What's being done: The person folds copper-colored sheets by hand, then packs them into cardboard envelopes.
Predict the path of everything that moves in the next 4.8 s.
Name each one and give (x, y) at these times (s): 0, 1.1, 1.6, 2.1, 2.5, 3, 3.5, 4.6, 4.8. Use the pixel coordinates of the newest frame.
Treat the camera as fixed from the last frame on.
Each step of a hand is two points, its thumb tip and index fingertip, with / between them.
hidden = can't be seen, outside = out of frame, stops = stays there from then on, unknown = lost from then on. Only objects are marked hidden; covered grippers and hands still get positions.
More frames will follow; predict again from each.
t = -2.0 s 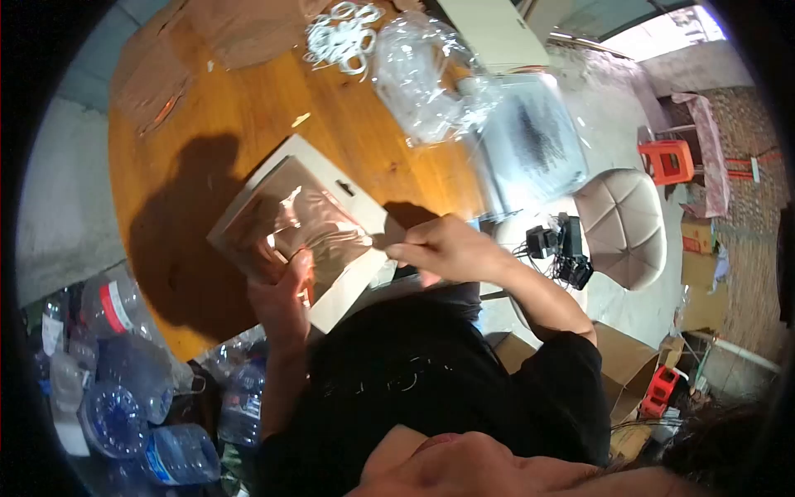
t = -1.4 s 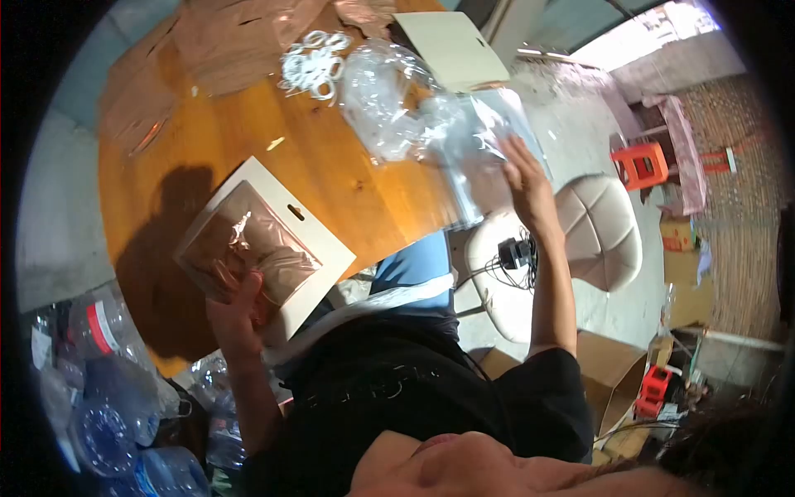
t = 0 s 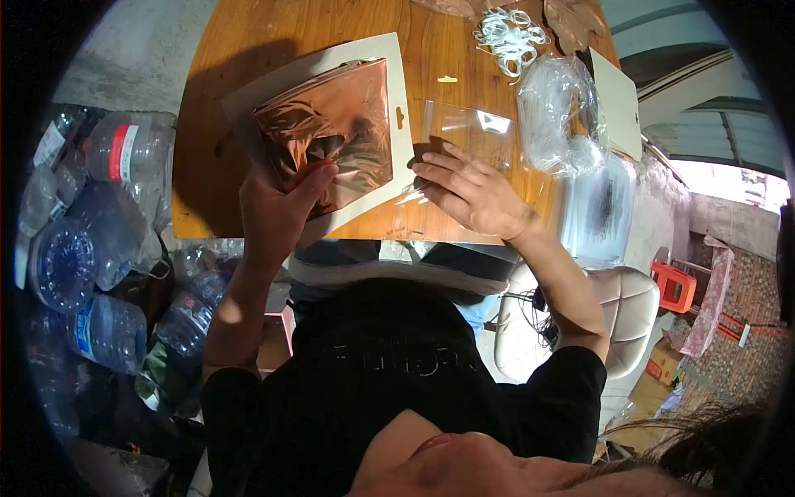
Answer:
cardboard card with folded copper foil: (325, 137) (319, 165) (316, 165) (330, 165) (339, 166) (363, 154) (378, 147) (380, 168) (384, 175)
clear plastic sleeve with printed warning: (466, 171) (438, 173) (421, 178) (413, 184) (410, 192) (416, 178) (430, 166) (437, 178) (436, 182)
left hand: (331, 169)/(318, 157) (302, 178)/(296, 160) (295, 176)/(294, 155) (313, 175)/(319, 152) (322, 171)/(321, 158) (344, 165)/(339, 154) (360, 160)/(348, 157) (350, 125)/(348, 149) (354, 130)/(354, 149)
right hand: (436, 196)/(426, 184) (391, 176)/(380, 169) (392, 151)/(381, 144) (400, 151)/(383, 141) (395, 181)/(389, 174) (401, 195)/(390, 183) (399, 213)/(404, 206) (402, 228)/(417, 126) (396, 233)/(404, 133)

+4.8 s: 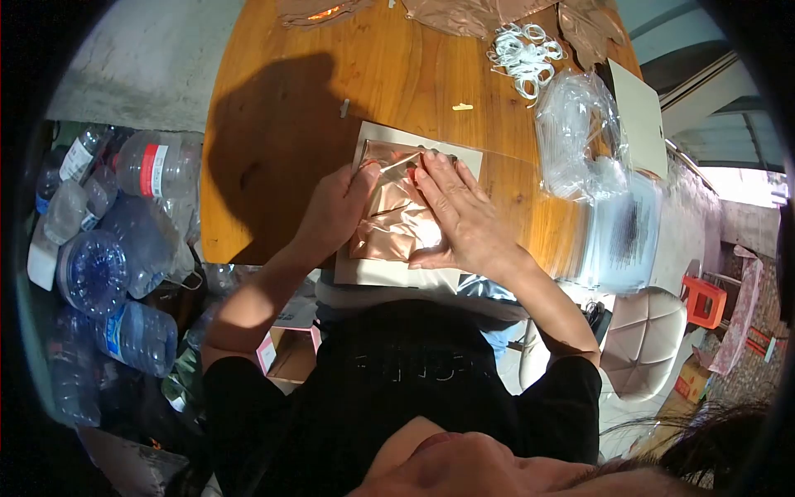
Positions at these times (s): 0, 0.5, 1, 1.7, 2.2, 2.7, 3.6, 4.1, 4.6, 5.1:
cardboard card with folded copper foil: (405, 205) (402, 203) (405, 213) (403, 203) (413, 171) (420, 175) stops
clear plastic sleeve with printed warning: (455, 214) (421, 203) (423, 210) (409, 202) (416, 167) (421, 173) stops
left hand: (371, 165)/(373, 182) (357, 167)/(367, 185) (357, 182)/(376, 195) (352, 182)/(376, 187) (409, 217)/(418, 224) (418, 284)/(432, 261) (361, 240)/(342, 207) (358, 239)/(349, 214) (382, 238)/(383, 191) (416, 244)/(446, 197)
right hand: (415, 265)/(419, 168) (393, 262)/(384, 154) (452, 275)/(420, 171) (423, 292)/(391, 183) (438, 262)/(431, 241) (442, 250)/(436, 229) (408, 247)/(407, 233) (395, 244)/(390, 227) (462, 241)/(462, 223) (552, 216)/(558, 203)

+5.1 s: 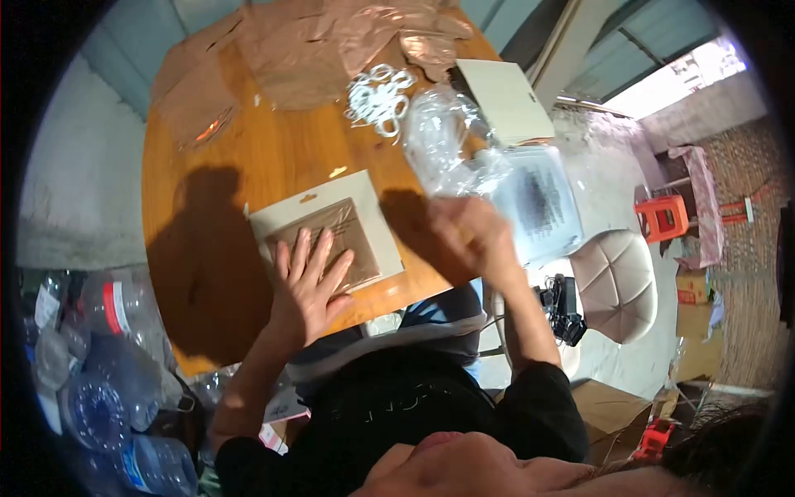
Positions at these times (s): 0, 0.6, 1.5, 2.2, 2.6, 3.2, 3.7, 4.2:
thin clear plastic straw: hidden hidden hidden (412, 274) (400, 276) (383, 271) (387, 259) (383, 244)
right hand: (440, 228)/(438, 215) (469, 146)/(468, 143) (475, 134)/(473, 126) (440, 279)/(432, 267) (421, 290)/(418, 280) (393, 294)/(395, 277) (392, 287)/(396, 269) (408, 269)/(406, 257)

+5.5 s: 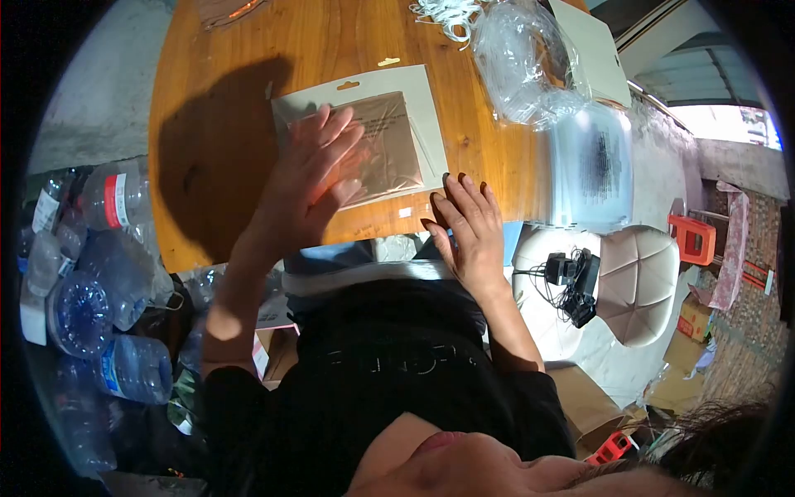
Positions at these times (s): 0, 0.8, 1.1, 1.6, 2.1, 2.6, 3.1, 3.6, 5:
cardboard card with folded copper foil: (359, 144) (359, 147) (359, 147) (359, 147) (359, 147) (352, 173) (352, 179) (351, 174) hidden
clear plastic sleeve with printed warning: (359, 142) (359, 146) (359, 145) (359, 145) (359, 145) (352, 170) (351, 177) (351, 172) hidden
thin clear plastic straw: (421, 152) (421, 152) (421, 152) (421, 152) (421, 152) (414, 175) (410, 179) hidden hidden
left hand: (359, 196)/(361, 136) (397, 174)/(421, 135) (400, 171)/(420, 136) (403, 169)/(423, 129) (332, 259)/(320, 227) (307, 260)/(302, 256) (299, 236)/(293, 233) (372, 236)/(388, 209) (325, 241)/(323, 218)
right hand: (430, 226)/(437, 196) (427, 216)/(422, 204) (418, 232)/(416, 220) (413, 195)/(409, 170) (433, 272)/(428, 253) (440, 236)/(437, 217) (435, 218)/(437, 207) (449, 212)/(469, 202) (525, 203)/(521, 202)

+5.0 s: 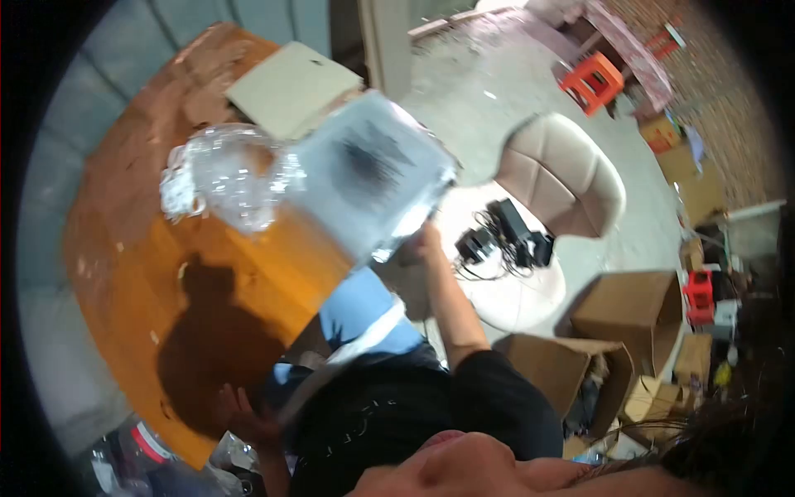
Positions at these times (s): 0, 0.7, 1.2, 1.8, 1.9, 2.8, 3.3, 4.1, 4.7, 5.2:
copper foil letter A balloon: (134, 168) (134, 168) (134, 157) (117, 157) (121, 165) (253, 287) (228, 290) stops
narrow copper foil letter balloon: (211, 77) (211, 77) (211, 77) (211, 77) (211, 77) (211, 77) (211, 77) (191, 68) (192, 16) (185, 46)
left hand: (253, 399)/(236, 388) (159, 309)/(154, 306) (125, 218)/(122, 217) (99, 227)/(111, 226) (79, 250)/(105, 236) (175, 353)/(150, 330) (159, 353)/(137, 335) (190, 113)/(188, 99) (181, 91)/(195, 97) (152, 58)/(195, 46)
right hand: (408, 219)/(404, 222) (163, 218)/(150, 213) (136, 212)/(137, 198) (90, 178)/(92, 171) (97, 213)/(90, 211) (195, 317)/(167, 298) (185, 137)/(183, 122) (196, 89)/(199, 80) outside (206, 101)/(201, 94)

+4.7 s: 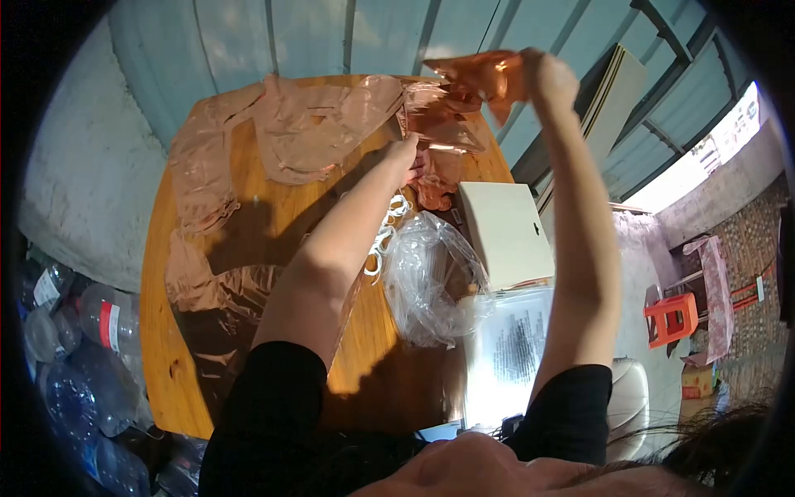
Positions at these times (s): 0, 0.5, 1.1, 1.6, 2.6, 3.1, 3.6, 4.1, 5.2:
narrow copper foil letter balloon: (478, 77) (504, 143) (468, 289) (498, 392) (240, 341) (224, 334) stops
left hand: (415, 130)/(418, 145) (443, 90)/(476, 122) (497, 227)/(485, 210) (426, 387)/(443, 355) (253, 432)/(241, 436) (233, 408)/(219, 376) (192, 236)/(187, 207) (193, 205)/(194, 204) (195, 202)/(195, 195)
right hand: (522, 60)/(525, 62) (489, 223)/(490, 211) (485, 331)/(493, 287) (573, 307)/(580, 294) (231, 238)/(230, 210) (260, 393)/(235, 344) (219, 213)/(210, 196) (208, 198)/(216, 191) (210, 196)/(207, 187)

